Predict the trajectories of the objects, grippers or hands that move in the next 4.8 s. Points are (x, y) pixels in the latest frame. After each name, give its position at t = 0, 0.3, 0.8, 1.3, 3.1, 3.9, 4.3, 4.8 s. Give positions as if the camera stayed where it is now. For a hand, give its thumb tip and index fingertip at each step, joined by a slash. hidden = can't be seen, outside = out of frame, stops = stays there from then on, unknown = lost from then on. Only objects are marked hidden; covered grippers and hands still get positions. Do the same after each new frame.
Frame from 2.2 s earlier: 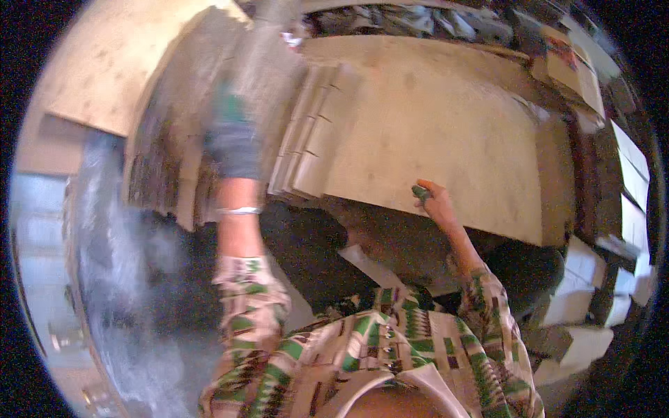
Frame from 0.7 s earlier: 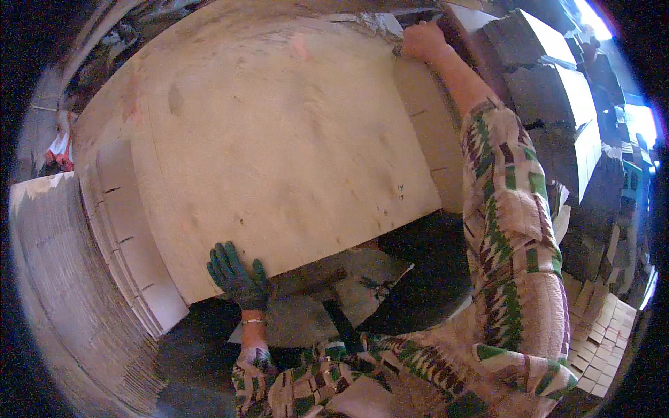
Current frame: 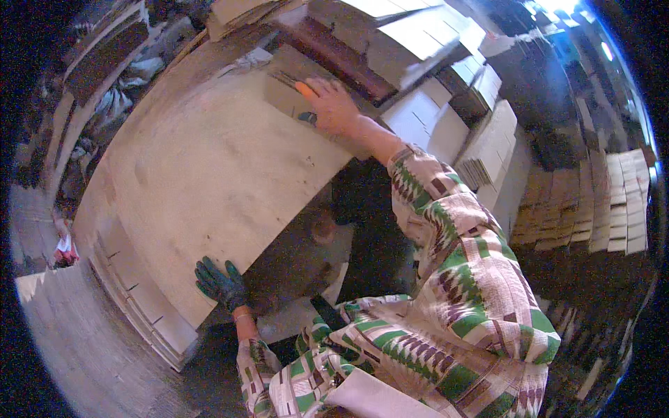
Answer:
bundle of short cardboard strips: hidden (426, 96) (390, 83) (400, 83) (227, 144) (296, 84) (281, 81) (291, 96)
left hand: (228, 262)/(204, 257) (222, 261)/(204, 258) (214, 266)/(201, 263) (222, 268)/(207, 264) (231, 182)/(246, 177) (250, 213)/(256, 204) (235, 219)/(243, 210) unknown
right hand: (319, 113)/(304, 86) (389, 115)/(387, 94) (404, 97)/(401, 99) (408, 92)/(405, 92) (274, 174)/(272, 143) (324, 111)/(368, 82) (320, 97)/(353, 68) (200, 271)/(160, 84)

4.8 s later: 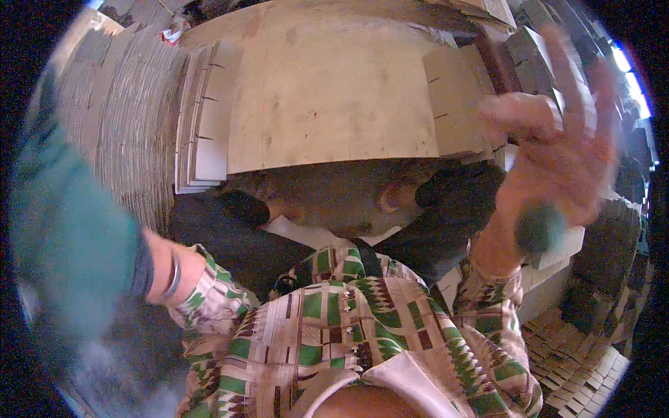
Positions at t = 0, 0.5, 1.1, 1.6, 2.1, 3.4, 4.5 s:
long slotted cardboard strip: hidden hidden hidden (231, 124) (292, 111) (373, 122) (362, 143)
short slotted cardboard strip: hidden hidden hidden (461, 117) (379, 103) (332, 139) (314, 142)
left hand: (72, 148)/(40, 114) (167, 218)/(62, 213) (220, 161)/(162, 156) (222, 176)/(205, 170) (277, 161)/(271, 158) (339, 172)/(334, 167) (305, 161)/(305, 153)
right hand: (515, 149)/(567, 73) (465, 228)/(521, 58) (409, 138)/(477, 63) (481, 155)/(486, 144) (404, 159)/(408, 121) (375, 181)/(355, 152) (347, 168)/(325, 137)

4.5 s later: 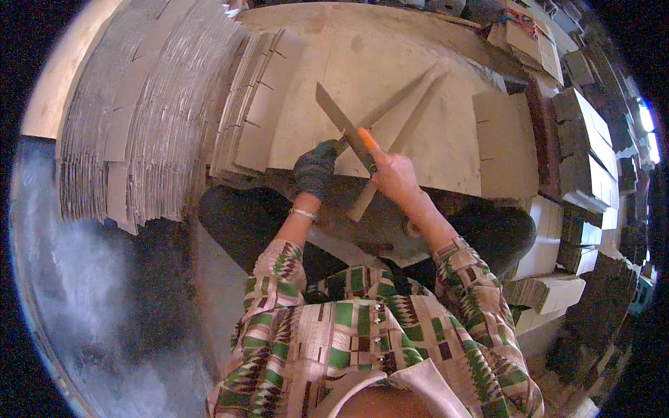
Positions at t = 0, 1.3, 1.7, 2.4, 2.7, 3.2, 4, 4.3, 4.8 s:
long slotted cardboard strip: (399, 144) (383, 161) (396, 144) (390, 152) (389, 153) (387, 161) (392, 158) (384, 158) (385, 154)
short slotted cardboard strip: (350, 131) (337, 191) (335, 180) (322, 174) (329, 175) (330, 176) (334, 188) (331, 170) (330, 157)
long slotted cardboard strip: (376, 115) (368, 119) (365, 119) (349, 117) (353, 121) (358, 118) (366, 118) (355, 121) (355, 117)
short slotted cardboard strip: hidden hidden (493, 141) (416, 100) (414, 96) (409, 109) (416, 124) (417, 121) (420, 118)
short slotted cardboard strip: hidden hidden hidden hidden hidden hidden (494, 140) (496, 133) (393, 116)
left hand: (332, 150)/(333, 143) (330, 135)/(323, 120) (401, 150)/(390, 127) (396, 143)/(392, 135) (382, 108)/(371, 101) (372, 106)/(367, 110) (377, 158)/(365, 136) (371, 169)/(363, 165) (376, 163)/(370, 164)
right hand: (377, 167)/(363, 128) (387, 174)/(387, 138) (509, 167)/(516, 160) (423, 148)/(433, 112) (427, 149)/(437, 116) (429, 158)/(425, 116) (514, 170)/(521, 163) (507, 164)/(513, 157) (420, 181)/(427, 136)

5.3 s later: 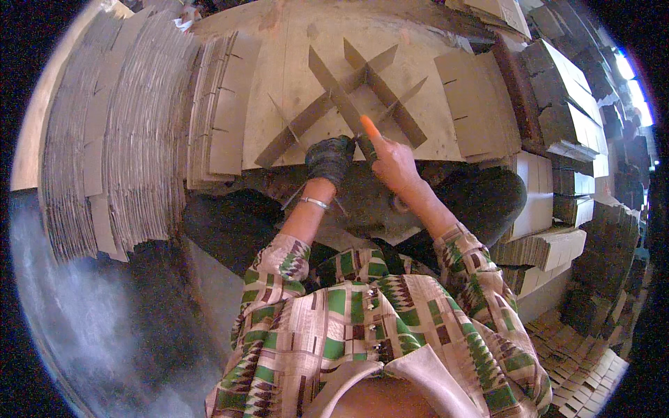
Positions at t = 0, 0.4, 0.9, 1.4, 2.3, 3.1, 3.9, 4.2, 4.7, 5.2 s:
long slotted cardboard strip: (355, 140) (358, 138) (356, 84) (96, 114) hidden hidden hidden hidden hidden hidden
short slotted cardboard strip: (303, 148) (315, 168) (344, 113) hidden hidden hidden hidden hidden hidden hidden
long slotted cardboard strip: (319, 107) (322, 103) (354, 82) (97, 113) hidden hidden hidden hidden hidden hidden
short slotted cardboard strip: (385, 94) (387, 92) (363, 68) hidden hidden hidden hidden hidden hidden hidden
long slotted cardboard strip: hidden hidden hidden hidden (229, 103) (383, 86) (354, 110) (385, 117) (370, 128) (384, 106)
short slotted cardboard strip: hidden hidden hidden hidden (477, 98) (335, 93) (282, 87) (310, 101) (311, 115) (320, 107)
long slotted cardboard strip: hidden hidden hidden hidden hidden hidden (226, 97) (331, 79) (323, 89) (333, 73)
left hand: (352, 145)/(347, 149) (342, 126)/(325, 117) (336, 133)/(334, 126) (91, 117)/(84, 111) (220, 143)/(207, 136) (331, 124)/(314, 112) (255, 126)/(251, 120) (297, 125)/(295, 123) (301, 124)/(300, 123) (101, 108)/(111, 105)
right hand: (381, 158)/(368, 115) (388, 147)/(385, 110) (349, 126)/(340, 125) (343, 167)/(335, 157) (505, 131)/(511, 119) (382, 147)/(369, 105) (346, 125)/(324, 85) (354, 138)/(332, 99) (350, 146)/(325, 115) (360, 137)/(343, 99)

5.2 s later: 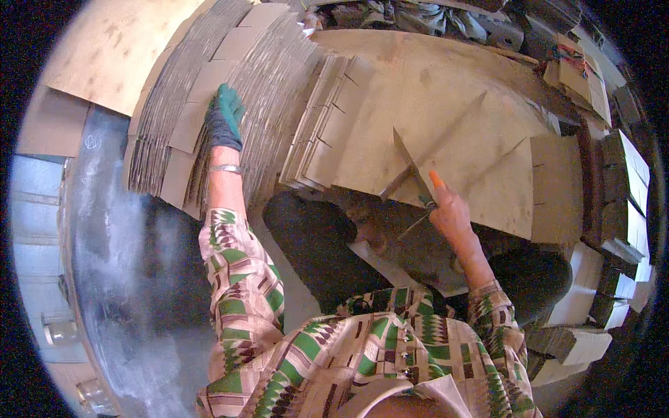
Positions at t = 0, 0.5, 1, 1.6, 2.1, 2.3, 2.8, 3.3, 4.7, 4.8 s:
long slotted cardboard strip: (465, 188) (466, 148) (423, 170) (439, 151) (440, 161) (436, 166) (433, 173) (431, 173) (432, 158) (435, 157)
short slotted cardboard strip: (414, 169) (430, 173) (381, 191) (372, 168) (373, 163) (372, 171) (372, 183) (366, 183) (387, 162) (387, 163)
long slotted cardboard strip: (434, 144) (429, 97) (422, 123) (412, 118) (408, 118) (412, 123) (412, 122) (412, 123) (410, 115) (410, 117)
short slotted cardboard strip: hidden hidden hidden (526, 106) (474, 110) (473, 108) (463, 115) (456, 118) (470, 113) (471, 115)
left hand: (222, 88)/(230, 87) (415, 115)/(396, 97) (396, 135)/(382, 109) (450, 149)/(446, 150) (460, 133)/(453, 123) (440, 111)/(432, 114) (429, 106)/(425, 110) (436, 111)/(426, 110) (420, 168)/(417, 169) (421, 168)/(418, 170)
right hand: (437, 207)/(435, 170) (476, 148)/(464, 127) (485, 166)/(493, 125) (537, 154)/(548, 119) (491, 170)/(498, 121) (487, 170)/(496, 125) (482, 160)/(477, 114) (482, 170)/(481, 126) (454, 176)/(459, 128) (455, 174)/(458, 126)

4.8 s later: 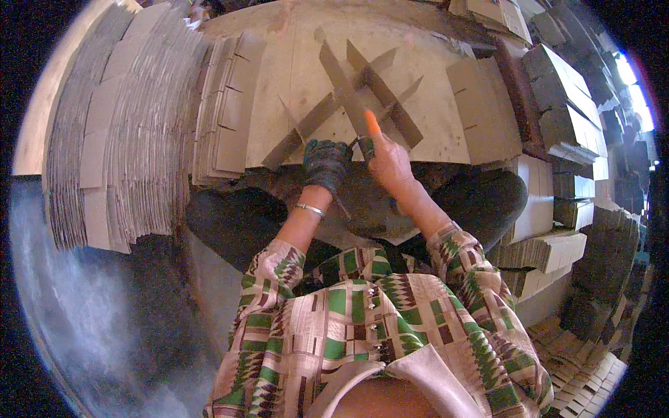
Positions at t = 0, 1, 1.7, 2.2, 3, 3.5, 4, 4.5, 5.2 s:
short slotted cardboard strip: (311, 157) (316, 183) hidden hidden hidden hidden hidden hidden hidden
short slotted cardboard strip: (385, 96) (372, 90) hidden hidden hidden hidden hidden hidden hidden
short slotted cardboard strip: (348, 99) (342, 128) hidden hidden hidden hidden hidden hidden hidden
long slotted cardboard strip: hidden hidden hidden hidden (213, 108) (324, 102) (361, 110) (381, 114) (366, 136)
short slotted cardboard strip: hidden hidden hidden hidden (474, 92) (307, 81) (318, 116) (319, 105) (308, 118)
left hand: (344, 154)/(342, 156) (313, 138)/(302, 130) (67, 78)/(64, 66) (61, 128)/(55, 126) (209, 151)/(196, 145) (301, 145)/(298, 141) (290, 144)/(264, 125) (214, 136)/(205, 131) (210, 140)/(205, 145)
right hand: (377, 154)/(373, 112) (403, 135)/(407, 111) (331, 141)/(327, 138) (366, 174)/(358, 159) (503, 126)/(507, 111) (368, 136)/(358, 89) (365, 157)/(349, 116) (349, 132)/(333, 96) (344, 148)/(326, 109)

